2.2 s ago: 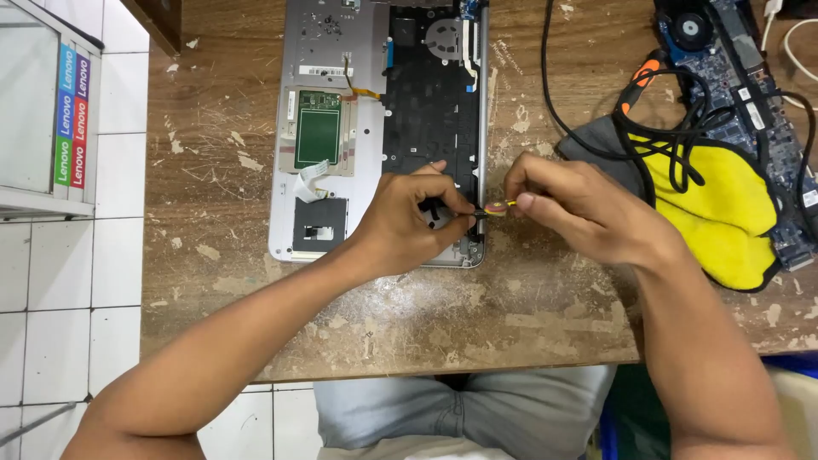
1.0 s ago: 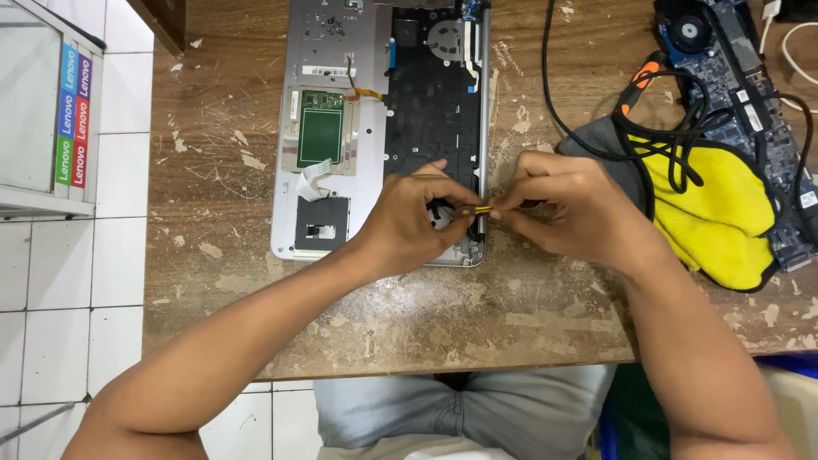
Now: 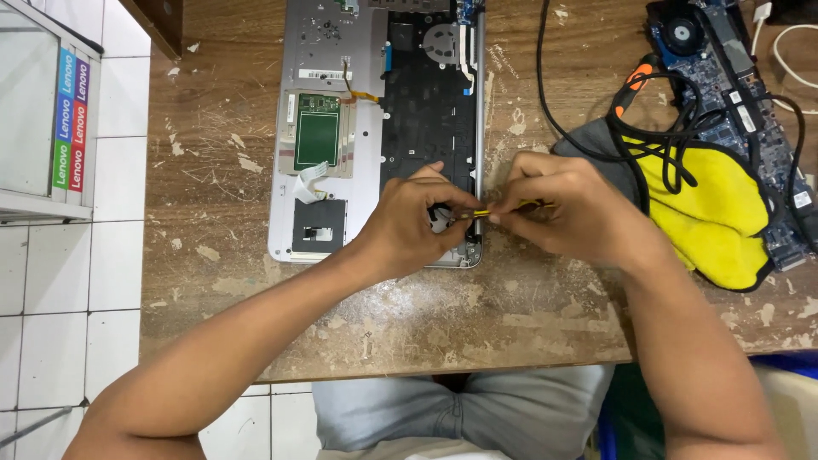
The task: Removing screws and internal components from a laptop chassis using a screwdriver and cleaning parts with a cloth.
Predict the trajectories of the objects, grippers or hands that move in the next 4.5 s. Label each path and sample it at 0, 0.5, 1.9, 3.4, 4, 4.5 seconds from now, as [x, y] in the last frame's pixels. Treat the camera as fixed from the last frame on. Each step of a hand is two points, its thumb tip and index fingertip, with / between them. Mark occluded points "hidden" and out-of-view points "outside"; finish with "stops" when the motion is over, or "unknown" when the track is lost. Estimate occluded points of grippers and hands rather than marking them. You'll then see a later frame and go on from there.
small yellow-handled brush: [509, 208] [510, 208] [531, 197] [502, 204] [496, 209] [540, 195]
left hand: [465, 224]/[477, 211] [467, 222]/[479, 210] [459, 227]/[474, 195] stops
right hand: [501, 221]/[500, 220] [501, 223]/[504, 218] [512, 205]/[525, 206] [486, 213]/[492, 214] [489, 222]/[492, 215] [521, 201]/[543, 202]

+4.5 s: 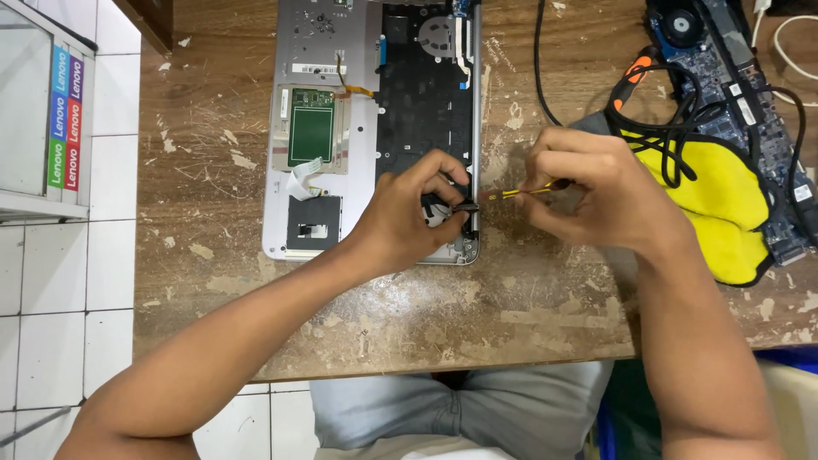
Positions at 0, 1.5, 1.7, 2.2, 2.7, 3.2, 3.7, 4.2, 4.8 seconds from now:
small yellow-handled brush: [537, 190] [519, 199] [508, 202] [528, 181] [523, 193] [511, 198] [502, 203] [539, 192] [521, 195]
left hand: [468, 221]/[465, 188] [457, 223]/[466, 188] [459, 221]/[467, 189] [461, 224]/[468, 188] [464, 215]/[468, 205] [456, 217]/[476, 201] [440, 216]/[475, 190] [457, 216]/[478, 189] [459, 219]/[471, 175]
right hand: [518, 196]/[540, 197] [499, 214]/[500, 212] [492, 217]/[497, 213] [506, 182]/[517, 186] [497, 204]/[514, 199] [491, 209]/[500, 207] [485, 217]/[491, 216] [520, 200]/[551, 201] [500, 205]/[516, 204]

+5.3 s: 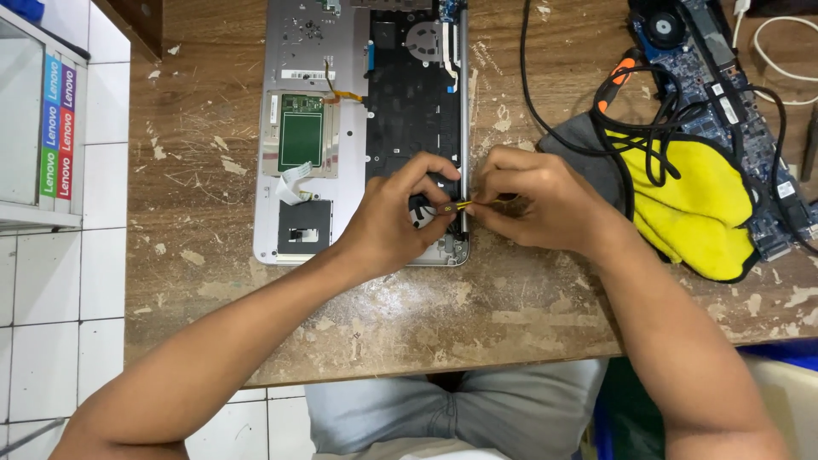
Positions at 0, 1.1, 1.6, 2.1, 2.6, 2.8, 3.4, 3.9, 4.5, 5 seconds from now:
small yellow-handled brush: [493, 201] [487, 200] [519, 191] [503, 197] [486, 202] [488, 196] [509, 194] [501, 194] [510, 186] [517, 188]
right hand: [471, 211]/[484, 210] [468, 211]/[485, 212] [494, 202]/[518, 198] [482, 208]/[502, 208] [465, 211]/[482, 212] [468, 205]/[483, 206] [481, 200]/[504, 203] [475, 203]/[495, 204] [488, 193]/[509, 197] [493, 194]/[518, 196]

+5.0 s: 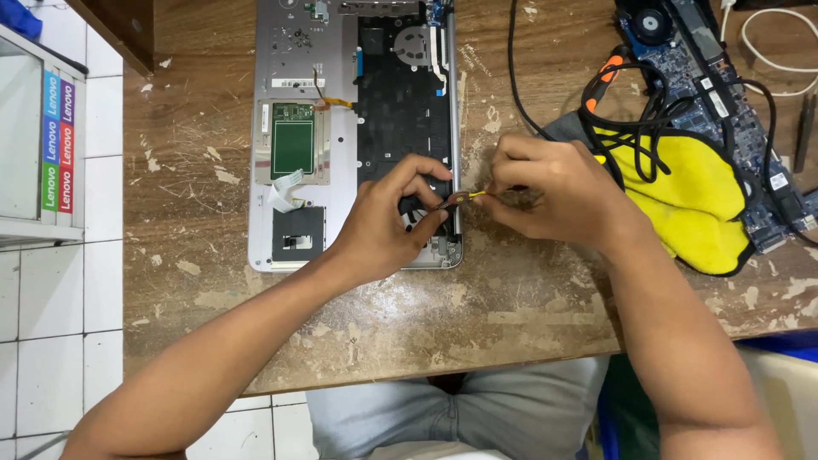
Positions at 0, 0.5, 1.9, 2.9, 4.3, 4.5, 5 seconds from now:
small yellow-handled brush: [507, 189] [502, 196] [501, 195] [489, 199] [491, 201] [481, 205] [515, 189]
right hand: [484, 196]/[508, 197] [476, 206]/[499, 204] [474, 204]/[497, 203] [467, 210]/[486, 213] [469, 214]/[489, 213] [461, 217]/[479, 218] [464, 196]/[473, 195]

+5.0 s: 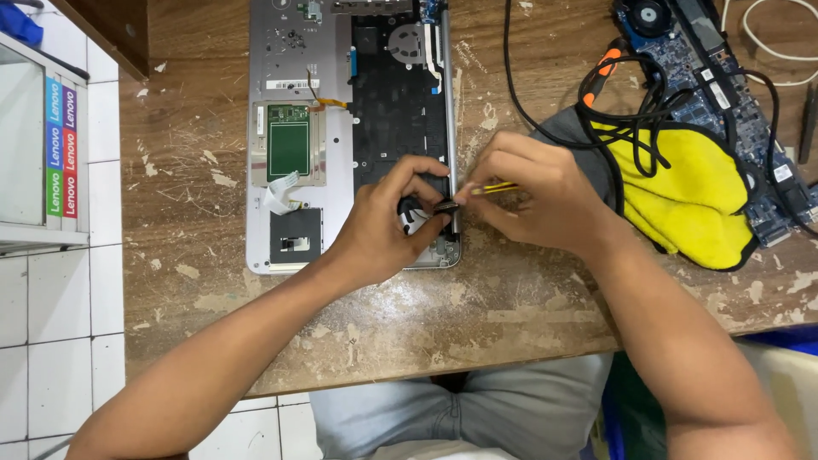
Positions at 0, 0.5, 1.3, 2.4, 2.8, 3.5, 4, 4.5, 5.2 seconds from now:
small yellow-handled brush: [511, 187] [515, 200] [516, 203] [516, 203] [511, 207] [500, 203] [493, 203] [483, 194] [499, 197]
right hand: [460, 194]/[468, 193] [460, 213]/[456, 210] [463, 217]/[456, 215] [464, 219]/[456, 219] [463, 229]/[465, 222] [477, 211]/[484, 215] [464, 215]/[464, 211] [455, 198]/[459, 196] [466, 206]/[472, 203]

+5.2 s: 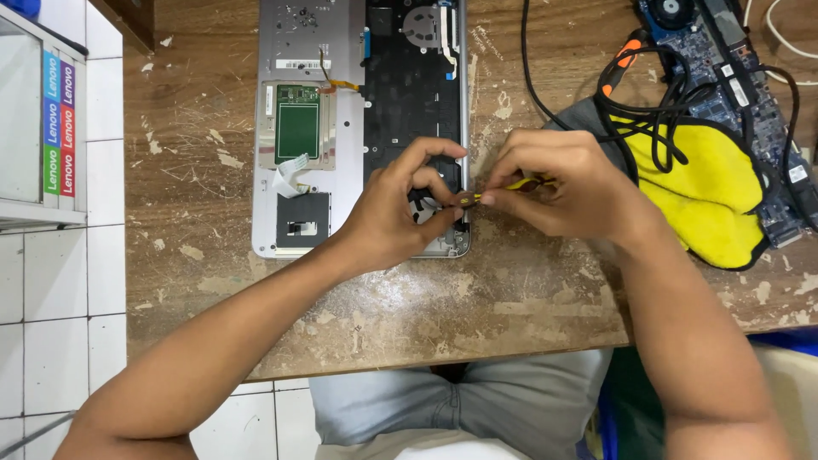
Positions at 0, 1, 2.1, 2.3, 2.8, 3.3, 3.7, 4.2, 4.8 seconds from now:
small yellow-handled brush: [514, 187] [520, 179] [520, 160] [536, 169] [488, 189] [519, 163] [521, 153] [494, 195] [494, 156]
left hand: [450, 219]/[465, 157] [454, 211]/[465, 188] [454, 218]/[455, 155] [441, 211]/[448, 141] [444, 207]/[447, 133] [449, 213]/[452, 141] [409, 190]/[440, 153] [438, 220]/[424, 231] [444, 222]/[418, 229]
right hand: [479, 195]/[486, 192] [487, 185]/[494, 184] [484, 155]/[499, 160] [504, 175]/[516, 174] [456, 195]/[468, 195] [482, 157]/[502, 161] [492, 149]/[496, 142] [474, 199]/[461, 195] [466, 157]/[454, 126]

